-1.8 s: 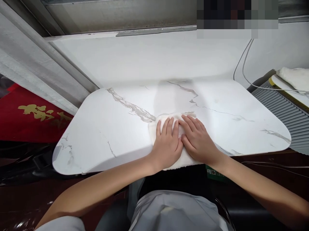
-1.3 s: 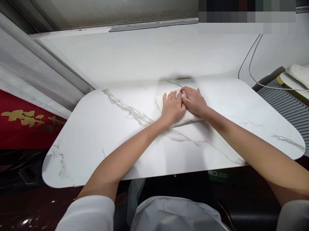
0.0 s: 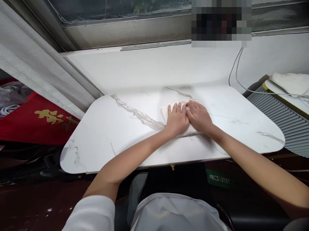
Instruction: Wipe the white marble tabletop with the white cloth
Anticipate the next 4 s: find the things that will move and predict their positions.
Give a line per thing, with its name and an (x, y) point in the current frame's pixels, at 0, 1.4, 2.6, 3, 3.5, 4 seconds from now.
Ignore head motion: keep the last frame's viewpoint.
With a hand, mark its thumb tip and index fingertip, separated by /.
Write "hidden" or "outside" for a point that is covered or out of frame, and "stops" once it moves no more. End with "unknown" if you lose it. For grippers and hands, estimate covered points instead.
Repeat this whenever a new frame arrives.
white folded cloth: (184, 119) (189, 97) (205, 135) (208, 121) (201, 100) (201, 93)
left hand: (186, 114)/(185, 105) (192, 92)/(193, 89) (211, 131)/(207, 119) (211, 116)/(209, 108) (203, 95)/(202, 91) (203, 87)/(202, 85)
right hand: (189, 111)/(185, 106) (193, 89)/(191, 89) (211, 126)/(206, 120) (212, 112)/(207, 109) (205, 93)/(201, 91) (205, 86)/(201, 84)

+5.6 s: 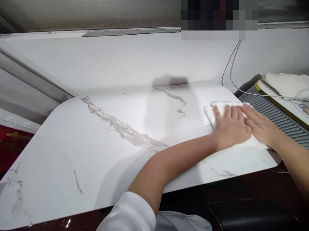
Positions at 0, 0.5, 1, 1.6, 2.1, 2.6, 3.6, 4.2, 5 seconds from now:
white folded cloth: (237, 125) (218, 99) (209, 93) (211, 108) (209, 147) (203, 124) (183, 101) (183, 155) (160, 115)
left hand: (245, 122)/(241, 111) (222, 97)/(220, 89) (212, 88)/(212, 82) (216, 105)/(213, 96) (220, 147)/(216, 129) (208, 123)/(207, 111) (187, 98)/(186, 90) (190, 158)/(190, 136) (162, 114)/(163, 103)
right hand: (243, 117)/(233, 108) (222, 94)/(216, 88) (214, 85)/(210, 80) (217, 102)/(212, 94) (219, 137)/(216, 124) (209, 117)/(204, 108) (188, 94)/(185, 89) (189, 148)/(186, 128) (162, 108)/(161, 100)

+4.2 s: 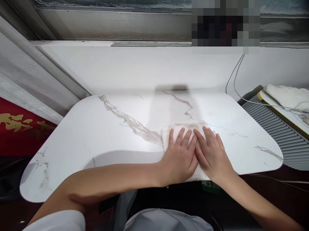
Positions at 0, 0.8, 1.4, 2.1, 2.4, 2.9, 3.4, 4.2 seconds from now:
white folded cloth: (190, 152) (168, 115) (158, 102) (156, 136) (151, 165) (139, 128) (132, 104) (123, 128)
left hand: (197, 154)/(196, 136) (171, 114)/(172, 105) (161, 99)/(161, 92) (162, 140)/(162, 126) (161, 169)/(161, 151) (142, 129)/(142, 117) (130, 96)/(133, 93) (122, 123)/(124, 114)
right hand: (195, 146)/(193, 128) (171, 110)/(169, 103) (161, 96)/(159, 91) (162, 131)/(159, 120) (157, 158)/(149, 139) (143, 124)/(141, 113) (134, 99)/(133, 94) (126, 124)/(126, 114)

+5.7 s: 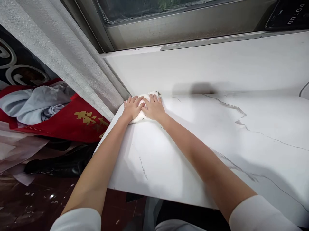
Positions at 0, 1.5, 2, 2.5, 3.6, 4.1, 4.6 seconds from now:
white folded cloth: (143, 107) (126, 152) (121, 162) (150, 110) (154, 150) (164, 169) (172, 112)
left hand: (143, 103)/(143, 98) (125, 144)/(128, 130) (120, 156)/(123, 140) (148, 105)/(150, 100) (154, 145)/(153, 131) (163, 162)/(160, 143) (172, 108)/(171, 101)
right hand: (143, 107)/(143, 98) (124, 154)/(127, 135) (119, 162)/(122, 143) (150, 106)/(150, 99) (156, 150)/(155, 132) (165, 169)/(160, 146) (174, 111)/(171, 102)

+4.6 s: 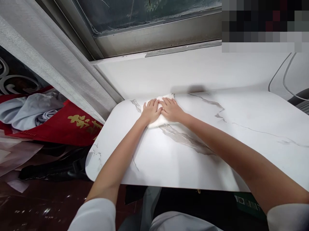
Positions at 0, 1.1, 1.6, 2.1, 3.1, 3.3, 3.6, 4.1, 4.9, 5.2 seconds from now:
white folded cloth: (160, 111) (177, 141) (184, 136) (185, 105) (217, 160) (226, 167) (218, 143) (216, 105) (213, 102) (223, 112)
left hand: (160, 107)/(159, 101) (180, 136)/(177, 123) (183, 129)/(182, 118) (184, 100)/(183, 94) (224, 158)/(216, 137) (236, 170)/(226, 145) (227, 139)/(220, 123) (219, 100)/(218, 94) (219, 95)/(217, 89) (229, 107)/(224, 99)
right hand: (162, 109)/(159, 102) (182, 140)/(177, 126) (188, 130)/(181, 121) (188, 100)/(183, 95) (223, 153)/(214, 135) (232, 163)/(224, 141) (225, 135)/(219, 123) (221, 98)/(214, 95) (221, 94)/(214, 91) (231, 105)/(223, 100)

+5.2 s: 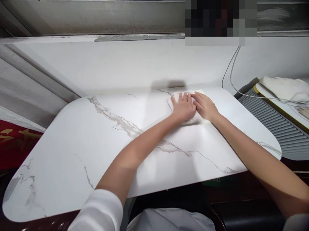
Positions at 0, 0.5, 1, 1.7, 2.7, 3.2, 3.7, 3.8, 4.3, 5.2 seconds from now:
white folded cloth: (189, 108) (226, 157) (222, 122) (214, 97) (238, 127) (238, 151) (211, 112) (206, 105) (194, 95) (191, 140)
left hand: (193, 103)/(189, 95) (234, 154)/(225, 134) (224, 119)/(221, 109) (216, 92)/(214, 87) (246, 124)/(240, 112) (247, 149)/(241, 131) (213, 107)/(212, 100) (208, 99)/(207, 95) (198, 88)/(198, 85) (198, 136)/(197, 123)
right hand: (194, 101)/(189, 96) (232, 150)/(224, 133) (226, 116)/(220, 108) (217, 92)/(212, 87) (246, 123)/(239, 112) (246, 145)/(239, 130) (215, 105)/(211, 97) (210, 99)/(206, 92) (201, 87)/(197, 83) (200, 134)/(197, 121)

